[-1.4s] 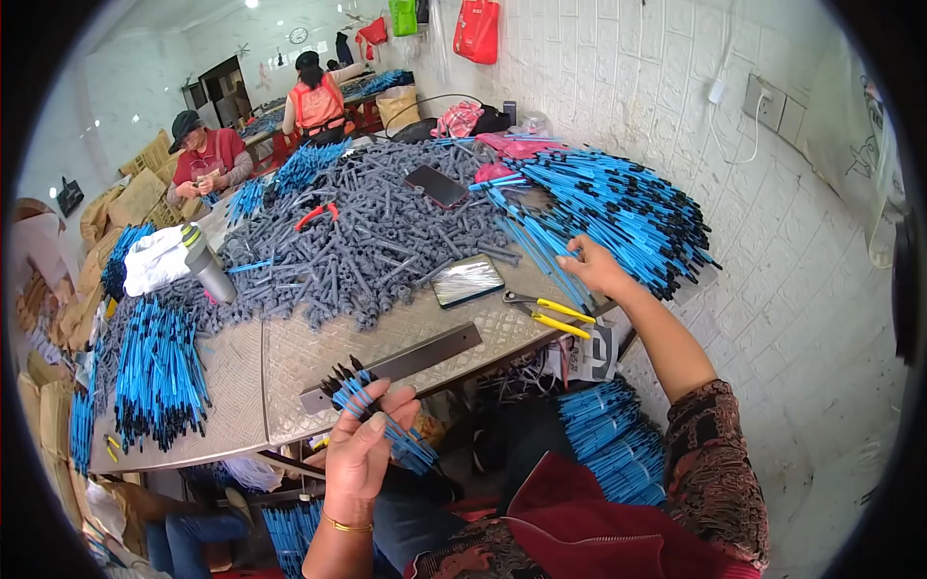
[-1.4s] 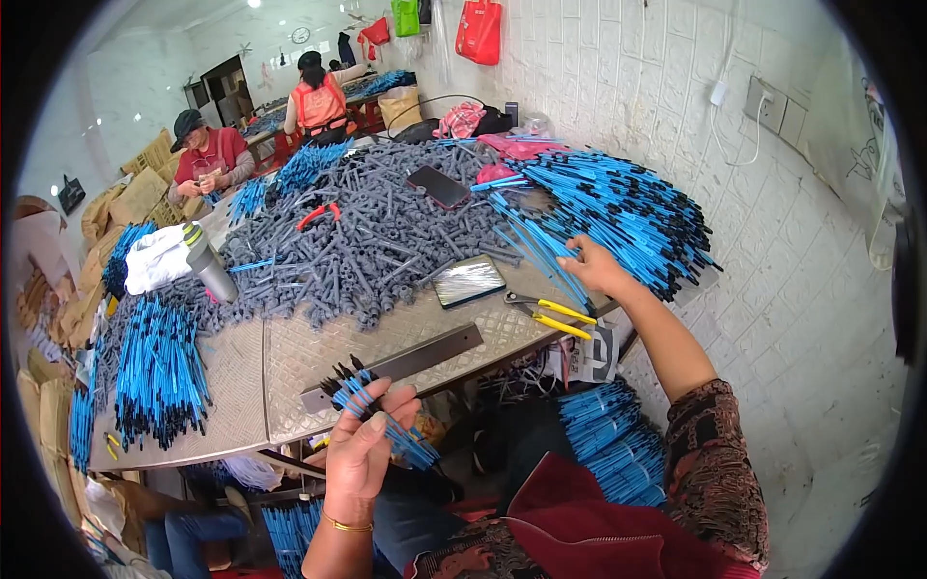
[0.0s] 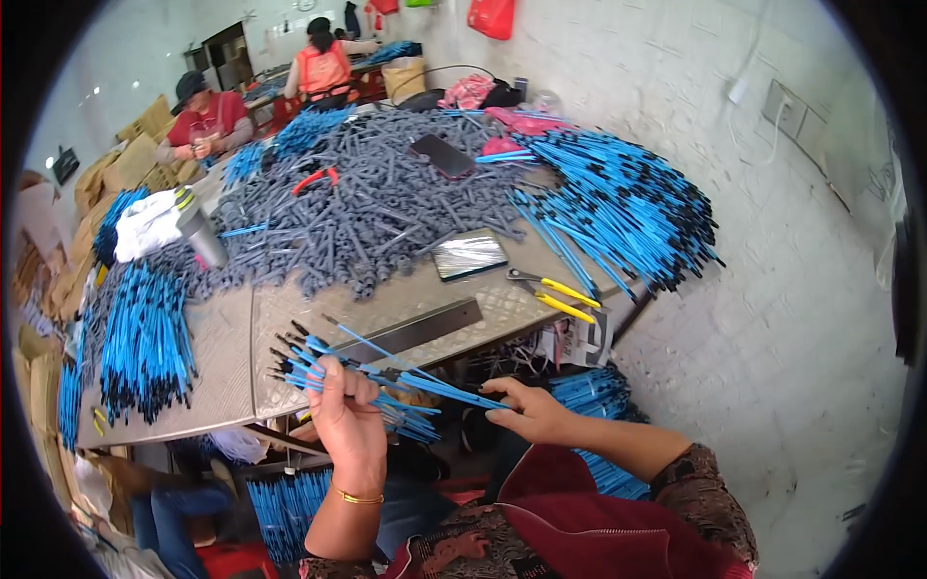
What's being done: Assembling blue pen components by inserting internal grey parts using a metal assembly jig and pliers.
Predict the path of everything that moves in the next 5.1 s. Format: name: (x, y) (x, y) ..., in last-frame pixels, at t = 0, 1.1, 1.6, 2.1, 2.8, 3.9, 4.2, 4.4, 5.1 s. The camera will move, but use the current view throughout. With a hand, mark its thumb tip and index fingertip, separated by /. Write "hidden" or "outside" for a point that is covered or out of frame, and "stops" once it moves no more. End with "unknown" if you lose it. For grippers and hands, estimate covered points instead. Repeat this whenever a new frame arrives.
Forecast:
bundle of blue ribs with black tips: (348, 388) (358, 361) (360, 386) (377, 401) (369, 396) (340, 437) (331, 447) (302, 440) (288, 457)
blue folding rib with black joints: (420, 381) (396, 330) (401, 355) hidden hidden hidden hidden hidden hidden
blue folding rib with black joints: hidden hidden hidden (563, 237) (532, 189) (408, 414) (398, 429) (367, 430) hidden
left hand: (329, 382)/(327, 366) (366, 343)/(344, 330) (355, 369)/(334, 349) (373, 403)/(375, 382) (361, 386)/(363, 366) (313, 412)/(308, 401) (306, 414)/(303, 404) (285, 419)/(281, 412) (294, 477)/(299, 464)
right hand: (493, 419)/(487, 389) (505, 392)/(504, 376) (506, 392)/(502, 372) (582, 271)/(592, 265) (564, 243)/(567, 223) (484, 462)/(493, 453) (472, 477)/(476, 467) (451, 492)/(443, 480) (369, 442)/(360, 436)

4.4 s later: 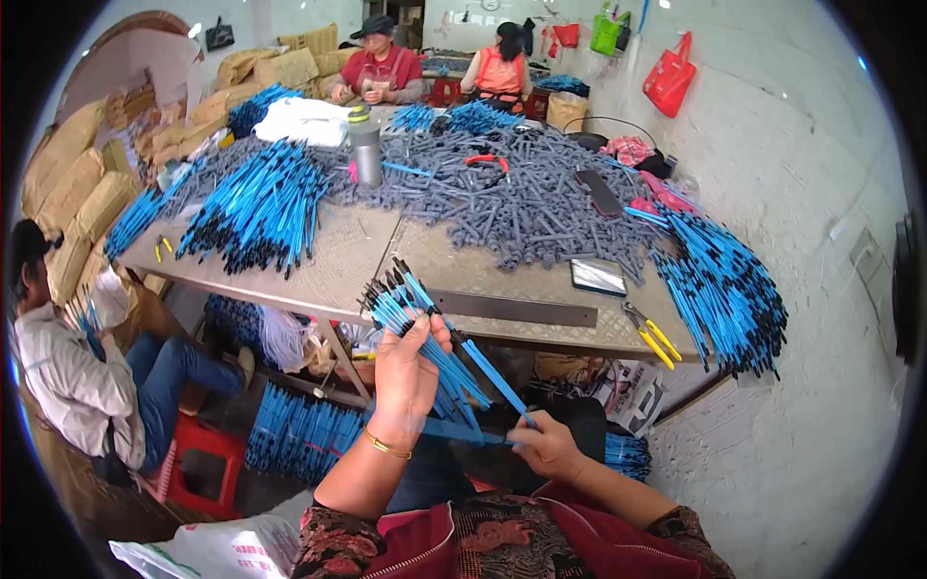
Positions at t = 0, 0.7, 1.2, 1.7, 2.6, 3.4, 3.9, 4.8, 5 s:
bundle of blue ribs with black tips: (423, 345) (404, 352) (521, 354) (517, 367) (436, 448) (471, 405) (427, 418) (494, 330) (500, 329)
left hand: (420, 319)/(418, 312) (403, 370)/(410, 364) (514, 368)/(517, 368) (521, 399)/(526, 400) (397, 459)/(410, 466) (464, 383)/(478, 442) (446, 391)/(478, 429) (501, 366)/(514, 343) (507, 361)/(516, 340)
right hand: (509, 456)/(509, 442) (475, 376)/(466, 369) (556, 377)/(550, 365) (548, 390)/(543, 391) (475, 406)/(433, 398) (508, 381)/(474, 351) (500, 451)/(466, 399) (576, 302)/(576, 291) (598, 280)/(601, 277)

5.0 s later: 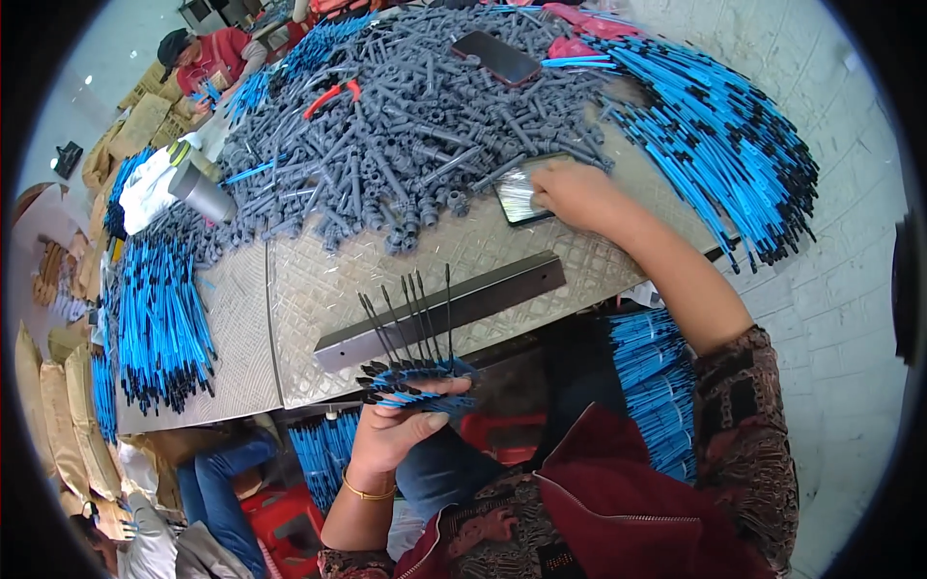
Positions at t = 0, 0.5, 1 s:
thin metal wire: hidden (519, 166) (413, 356)
left hand: (447, 425)/(446, 384) (437, 379)/(440, 354) (437, 381)/(438, 358)
right hand: (539, 190)/(543, 183) (543, 168)/(548, 164) (448, 363)/(433, 351)

